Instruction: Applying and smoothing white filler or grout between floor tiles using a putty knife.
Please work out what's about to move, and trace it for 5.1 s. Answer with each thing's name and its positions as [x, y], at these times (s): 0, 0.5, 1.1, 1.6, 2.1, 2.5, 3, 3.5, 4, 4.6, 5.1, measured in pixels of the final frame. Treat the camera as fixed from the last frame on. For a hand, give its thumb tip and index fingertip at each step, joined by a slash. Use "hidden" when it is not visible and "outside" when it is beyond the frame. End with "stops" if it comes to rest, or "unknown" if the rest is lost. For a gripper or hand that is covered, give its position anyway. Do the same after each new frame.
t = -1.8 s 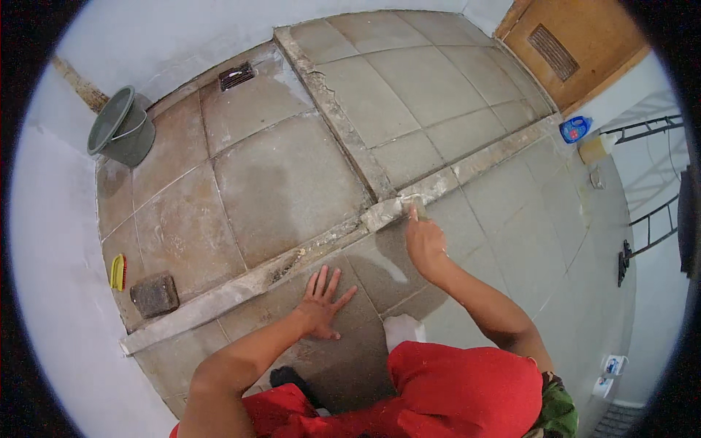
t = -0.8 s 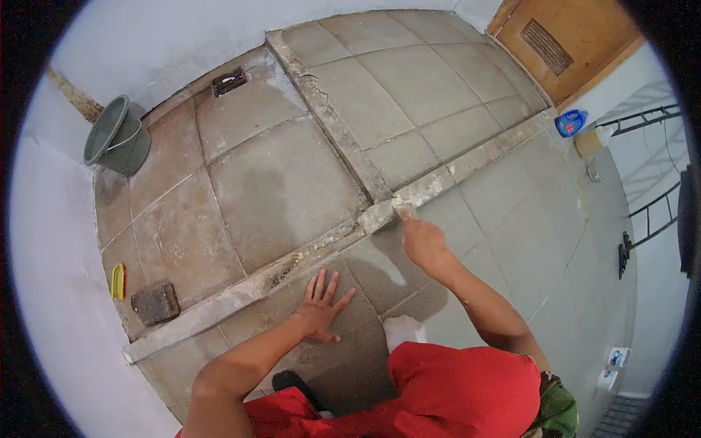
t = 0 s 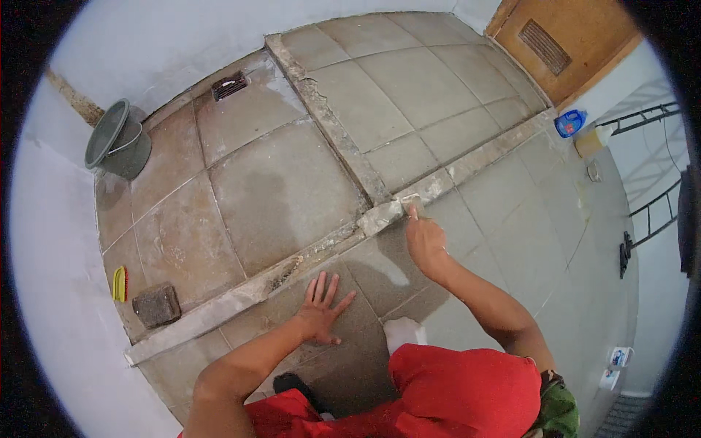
metal putty knife with black handle: [415, 211] [416, 221] [416, 220] [413, 225] [413, 231] [416, 229] [419, 227] [419, 221] [408, 230] stops
right hand: [416, 229]/[413, 206] [417, 235]/[415, 213] [417, 235]/[417, 209] [421, 243]/[418, 218] [420, 247]/[415, 223] [415, 244]/[413, 223] [417, 240]/[415, 216] [417, 237]/[415, 215] [410, 247]/[408, 223] [411, 243]/[410, 219] [412, 241]/[409, 217]

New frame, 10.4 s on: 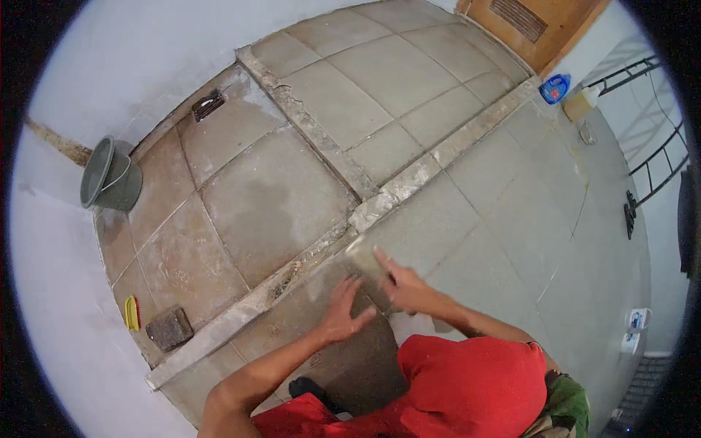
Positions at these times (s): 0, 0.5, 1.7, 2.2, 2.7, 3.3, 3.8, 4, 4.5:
metal putty knife with black handle: [372, 268] [337, 297] stops
left hand: [373, 314]/[364, 278] [340, 277]/[354, 289] stops
right hand: [387, 273]/[384, 243] [359, 248]/[372, 216] [382, 236]/[380, 204] [401, 192]/[406, 166] [408, 180]/[415, 157] [377, 254]/[365, 235] [392, 228]/[385, 201] [407, 181]/[420, 160] [387, 235]/[382, 238]

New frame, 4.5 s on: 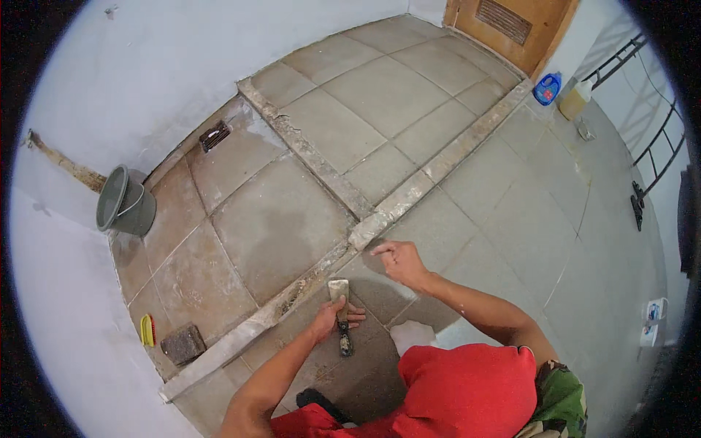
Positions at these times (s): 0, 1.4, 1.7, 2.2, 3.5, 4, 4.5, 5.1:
right hand: [380, 252]/[376, 255] [358, 180]/[379, 186] [373, 174]/[391, 174] [357, 193]/[383, 192] [337, 223]/[351, 222] [339, 240]/[339, 226] [334, 242]/[332, 234] [354, 252]/[348, 237]

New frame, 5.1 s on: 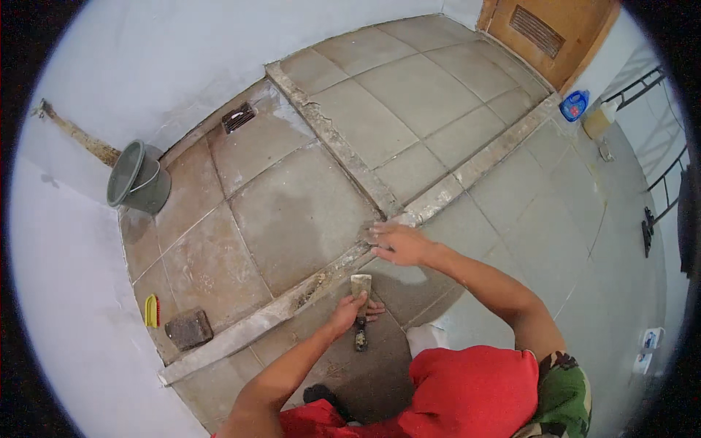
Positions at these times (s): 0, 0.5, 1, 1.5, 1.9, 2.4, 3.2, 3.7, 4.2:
metal putty knife with black handle: [361, 308] [360, 307] [359, 307] [361, 310] [355, 317] [356, 318] [356, 319] [358, 318] [369, 220]
left hand: [363, 288]/[373, 304] [364, 287]/[373, 302] [361, 286]/[373, 301] [365, 292]/[375, 308] [356, 300]/[368, 315] [356, 302]/[368, 318] [355, 303]/[368, 318] [358, 301]/[372, 317] [364, 214]/[385, 217]
right hand: [377, 250]/[371, 234] [373, 242]/[372, 219] [380, 271]/[382, 246] [423, 181]/[432, 172] [383, 180]/[393, 177] [403, 165]/[415, 169] [354, 186]/[358, 180] [384, 172]/[395, 161] [386, 231]/[388, 216]

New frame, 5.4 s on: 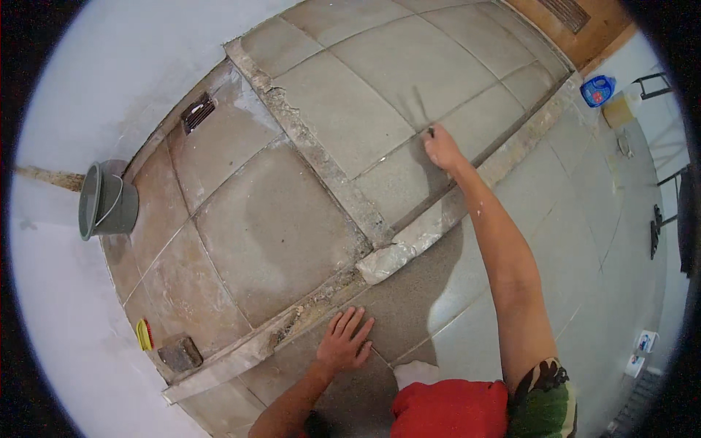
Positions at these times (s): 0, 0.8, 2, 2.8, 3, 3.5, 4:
metal putty knife with black handle: [425, 118] [408, 165] [380, 158] [384, 253] [404, 286] [436, 239] [460, 237]
left hand: [369, 340]/[373, 317] [370, 340]/[372, 316] [372, 339]/[374, 314] [371, 331]/[372, 310] [381, 315]/[381, 294] [320, 266]/[346, 250] [388, 350]/[396, 326]
right hand: [427, 128]/[430, 129] [421, 178]/[421, 170] [393, 182]/[391, 159] [399, 266]/[398, 242] [398, 299]/[401, 281] [430, 240]/[426, 246] [461, 255]/[457, 230]

